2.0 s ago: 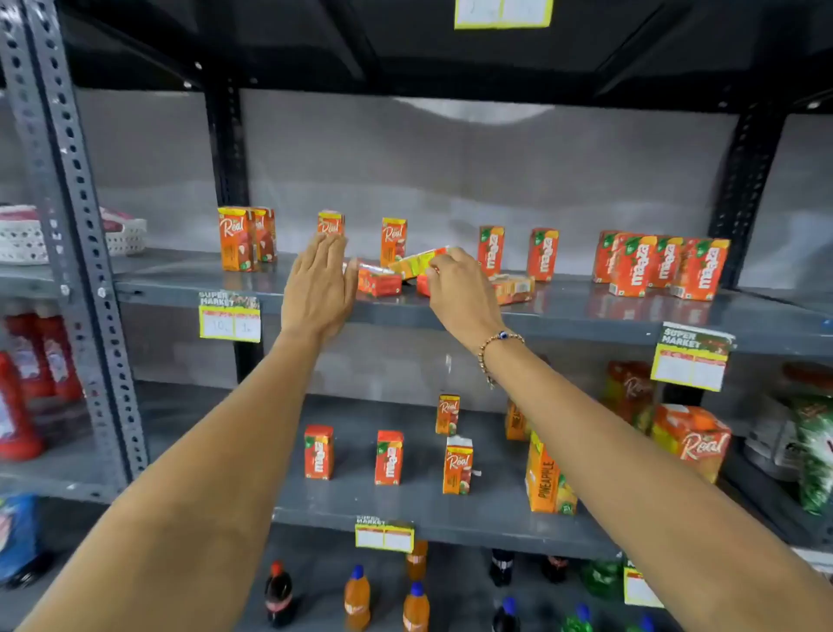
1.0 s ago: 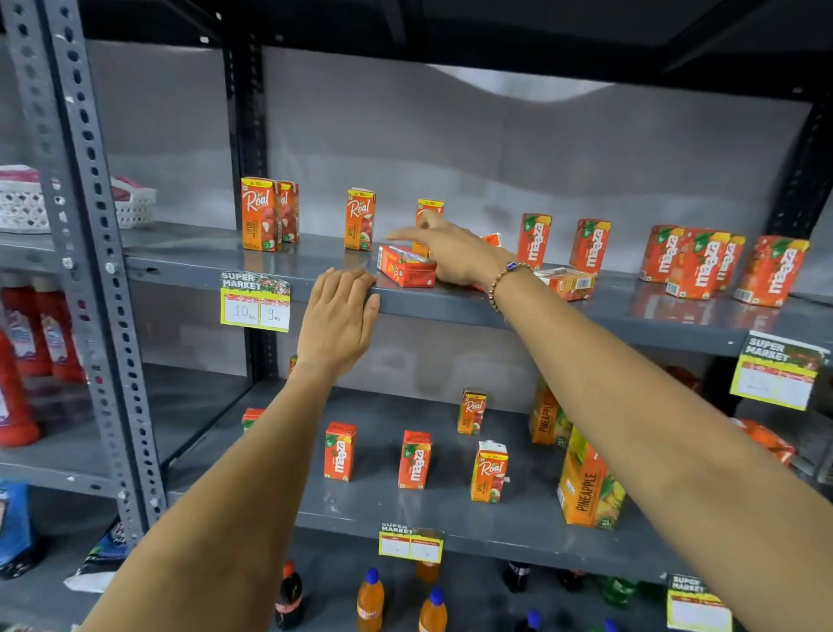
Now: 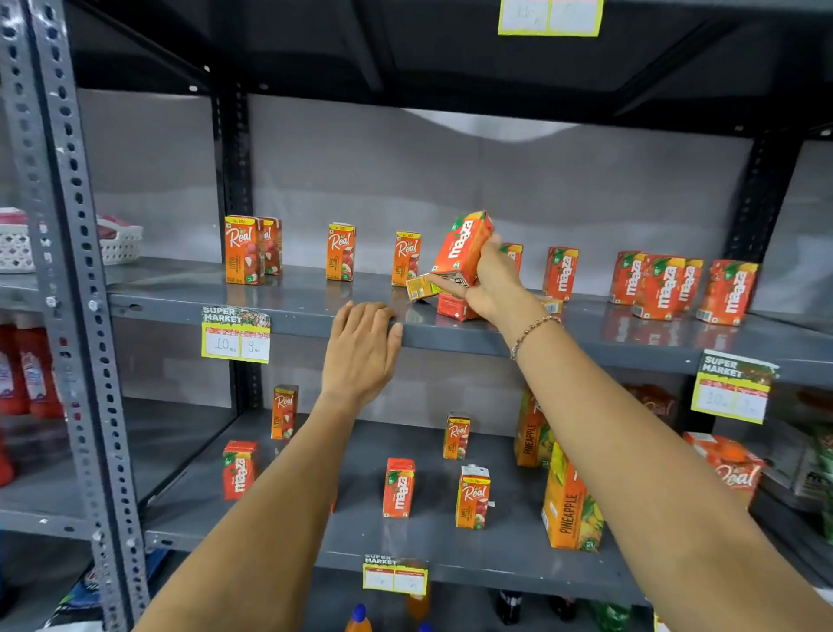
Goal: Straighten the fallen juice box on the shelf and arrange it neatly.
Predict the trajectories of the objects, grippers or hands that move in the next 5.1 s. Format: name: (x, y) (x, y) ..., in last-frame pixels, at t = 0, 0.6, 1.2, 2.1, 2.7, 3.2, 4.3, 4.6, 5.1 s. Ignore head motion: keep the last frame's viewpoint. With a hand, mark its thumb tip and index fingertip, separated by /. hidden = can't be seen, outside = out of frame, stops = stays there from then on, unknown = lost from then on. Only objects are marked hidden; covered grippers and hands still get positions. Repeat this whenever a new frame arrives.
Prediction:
red Maaza juice box: (462, 248) (497, 251) (588, 230) (582, 277) (569, 273) stops
red Maaza juice box: (454, 306) (454, 306) (454, 306) (454, 306) (454, 306) (461, 302) (472, 245) (453, 243) (487, 218)
left hand: (394, 323)/(388, 323) (423, 325)/(420, 328) (426, 325)/(413, 322) (426, 322)/(406, 321) (400, 320)/(385, 319) stops
right hand: (486, 232)/(468, 245) (463, 309)/(448, 245) (547, 259)/(554, 244) (556, 311)/(568, 285) (541, 273)/(537, 263) (472, 318)/(450, 284) (445, 269)/(462, 245) (440, 284)/(445, 243) (474, 262)/(470, 245)

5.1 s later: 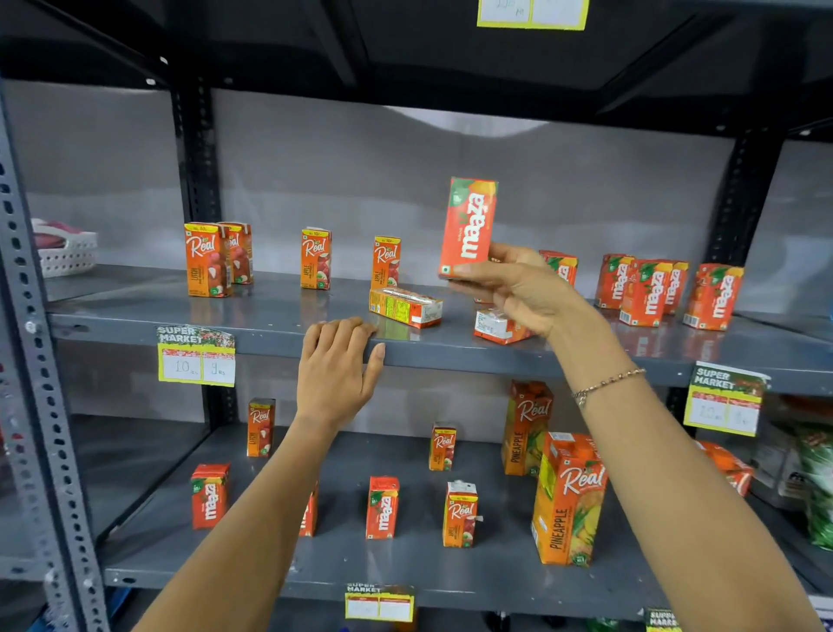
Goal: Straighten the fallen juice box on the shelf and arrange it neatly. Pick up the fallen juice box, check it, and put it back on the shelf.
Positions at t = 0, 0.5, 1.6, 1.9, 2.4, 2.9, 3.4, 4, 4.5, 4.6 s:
red Maaza juice box: (469, 228) (493, 264) (489, 279) stops
orange Real juice box: (501, 326) (501, 326) (501, 326) (501, 326) (501, 326) (506, 326) (468, 275) (436, 254) (340, 256) (311, 254)
left hand: (378, 341)/(365, 336) (379, 338)/(365, 333) (378, 340)/(364, 334) (378, 343)/(364, 335) (375, 333)/(368, 340) (476, 303)/(543, 307) (468, 262)/(465, 256) (446, 304)/(447, 239) (339, 267)/(326, 245) (315, 263)/(296, 245)
right hand: (456, 274)/(451, 255) (487, 296)/(492, 282) (524, 298)/(496, 279) (541, 328)/(496, 300) (527, 344)/(528, 344) (527, 351)/(530, 341) (531, 353)/(530, 342) (530, 345)/(527, 345) (473, 335)/(472, 339) (473, 334)/(472, 339)

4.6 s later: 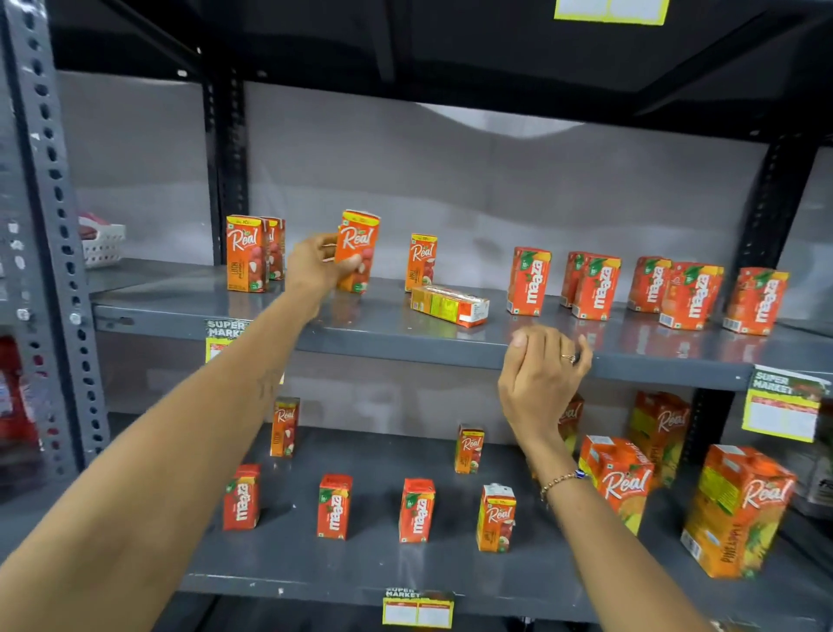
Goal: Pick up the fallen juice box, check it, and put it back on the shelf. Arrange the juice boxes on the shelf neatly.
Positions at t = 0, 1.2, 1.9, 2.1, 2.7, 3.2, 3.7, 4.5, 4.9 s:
orange Real juice box: (355, 250) (326, 259) (326, 259) (326, 259) (326, 259) (326, 259) (327, 254) (339, 255) (342, 255)
orange Real juice box: (449, 305) (460, 307) (452, 257) (469, 272) (415, 262) (425, 271) stops
left hand: (362, 259)/(339, 240) (455, 320)/(470, 287) (469, 267)/(467, 249) (484, 296)/(485, 247) (420, 258)/(396, 247) (383, 251)/(383, 233) (343, 280)/(308, 256) (351, 280)/(319, 254) (356, 282)/(325, 254)
right hand: (530, 334)/(523, 339) (529, 338)/(524, 339) (527, 339)/(525, 342) (527, 339)/(524, 339) (524, 342)/(522, 338) (485, 288)/(494, 312) (404, 291)/(446, 273) (398, 289)/(438, 269) (397, 289)/(437, 269)

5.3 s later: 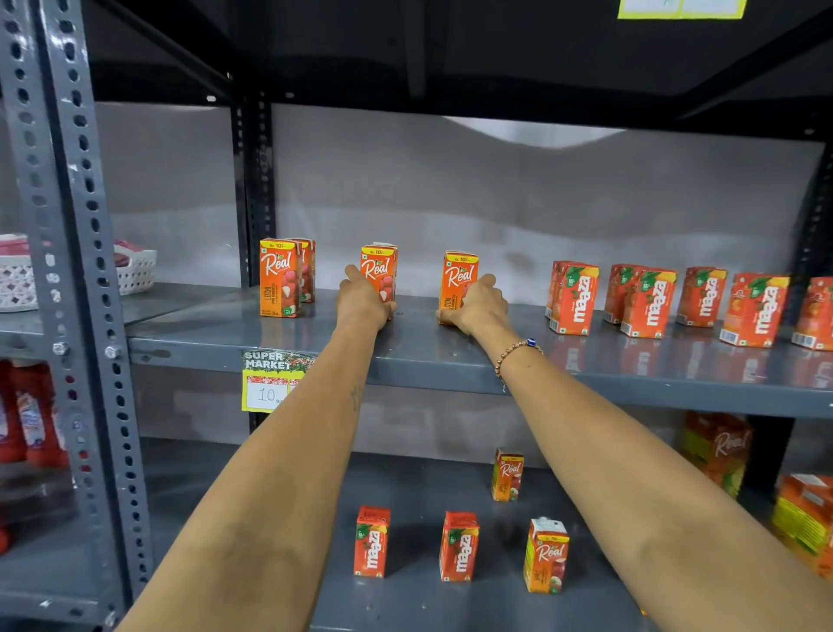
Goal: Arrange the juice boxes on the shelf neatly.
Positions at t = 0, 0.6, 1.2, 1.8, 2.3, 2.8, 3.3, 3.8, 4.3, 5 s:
red Maaza juice box: (648, 302) (648, 302) (648, 302) (648, 302) (655, 300) (664, 301) (666, 301) (676, 300) stops
red Maaza juice box: (574, 298) (574, 298) (574, 298) (577, 295) (582, 295) (589, 295) (590, 295) stops
left hand: (393, 303)/(358, 275) (394, 302)/(360, 276) (404, 271)/(389, 260) (481, 308)/(440, 286) (602, 316)/(548, 291) (605, 321)/(564, 297) (609, 321)/(567, 296) (488, 316)/(414, 283) (480, 310)/(441, 295) (477, 295)/(437, 278)
right hand: (434, 311)/(474, 288) (436, 311)/(475, 287) (507, 322)/(544, 315) (547, 325)/(594, 304) (627, 317)/(699, 294) (641, 322)/(681, 300) (637, 322)/(677, 302) (565, 319)/(603, 302) (568, 324)/(601, 301) (626, 314)/(631, 313)

